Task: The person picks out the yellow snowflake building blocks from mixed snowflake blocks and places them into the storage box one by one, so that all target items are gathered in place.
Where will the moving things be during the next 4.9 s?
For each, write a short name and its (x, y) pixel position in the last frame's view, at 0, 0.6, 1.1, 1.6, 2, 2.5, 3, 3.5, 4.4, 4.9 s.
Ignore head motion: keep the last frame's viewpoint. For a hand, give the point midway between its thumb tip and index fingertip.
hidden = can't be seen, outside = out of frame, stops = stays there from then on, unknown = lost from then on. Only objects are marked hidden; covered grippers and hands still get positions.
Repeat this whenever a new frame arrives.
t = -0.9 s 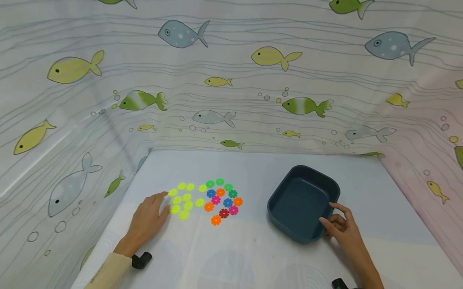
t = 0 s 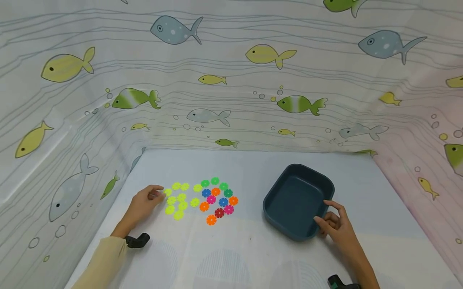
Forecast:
yellow snowflake block: (168, 192) (168, 191) (168, 190) (169, 193) (165, 191) (170, 194) (173, 189) (181, 185) (195, 185) (209, 184)
left hand: (158, 192) (161, 190) (163, 191) (165, 195) (163, 192) (162, 192) (166, 188) (176, 185) (192, 187) (206, 186)

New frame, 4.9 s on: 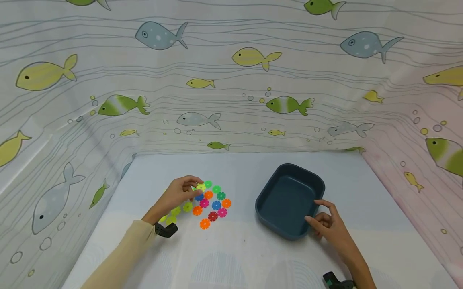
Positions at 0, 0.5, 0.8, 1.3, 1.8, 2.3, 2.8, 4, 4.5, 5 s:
yellow snowflake block: (200, 187) (212, 185) (218, 183) (239, 182) (257, 183) (272, 184) (283, 186) (304, 193) (305, 193) (307, 196)
left hand: (198, 189) (209, 187) (215, 185) (235, 184) (255, 185) (269, 186) (281, 188) (303, 194) (304, 194) (305, 199)

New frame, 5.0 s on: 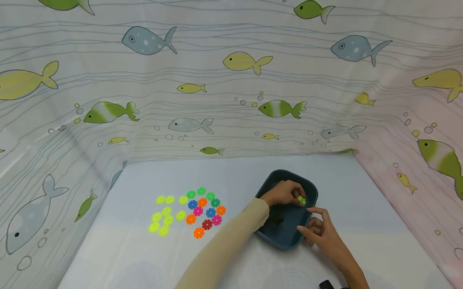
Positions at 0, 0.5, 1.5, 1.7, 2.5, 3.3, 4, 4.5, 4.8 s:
left hand: (300, 203) (301, 204) (295, 197) (291, 196) (255, 194) (227, 198) (195, 203) (176, 206) (165, 209)

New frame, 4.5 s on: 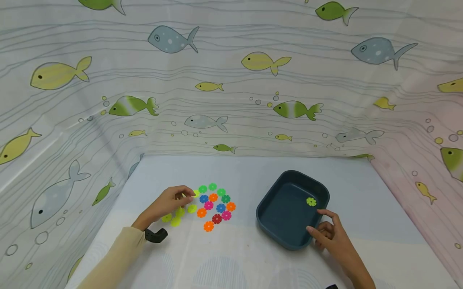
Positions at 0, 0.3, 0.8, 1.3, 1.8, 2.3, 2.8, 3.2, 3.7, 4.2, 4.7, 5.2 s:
yellow snowflake block: (170, 208) (170, 208) (170, 208) (170, 208) (170, 208) (169, 208) (170, 206) (171, 204) (178, 200) (189, 198) (199, 196) (208, 196)
left hand: (188, 199) (178, 201) (165, 206) (164, 208) (164, 208) (164, 210) (166, 207) (168, 204) (175, 203) (185, 201) (196, 198) (206, 199)

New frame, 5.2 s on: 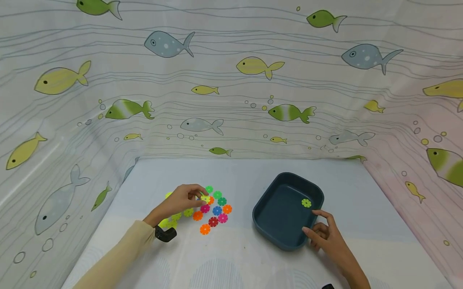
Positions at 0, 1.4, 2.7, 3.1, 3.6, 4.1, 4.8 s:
yellow snowflake block: (205, 198) (230, 197) (257, 193) (268, 192) (286, 196) (298, 198) (309, 206)
left hand: (202, 202) (227, 200) (255, 195) (266, 194) (284, 198) (295, 200) (308, 208)

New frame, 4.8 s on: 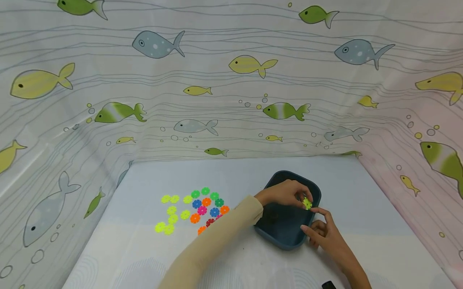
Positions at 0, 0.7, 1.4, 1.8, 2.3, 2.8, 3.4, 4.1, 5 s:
left hand: (305, 206) (301, 211) (299, 210) (299, 207) (296, 203) (281, 195) (250, 188) (211, 189) (169, 190)

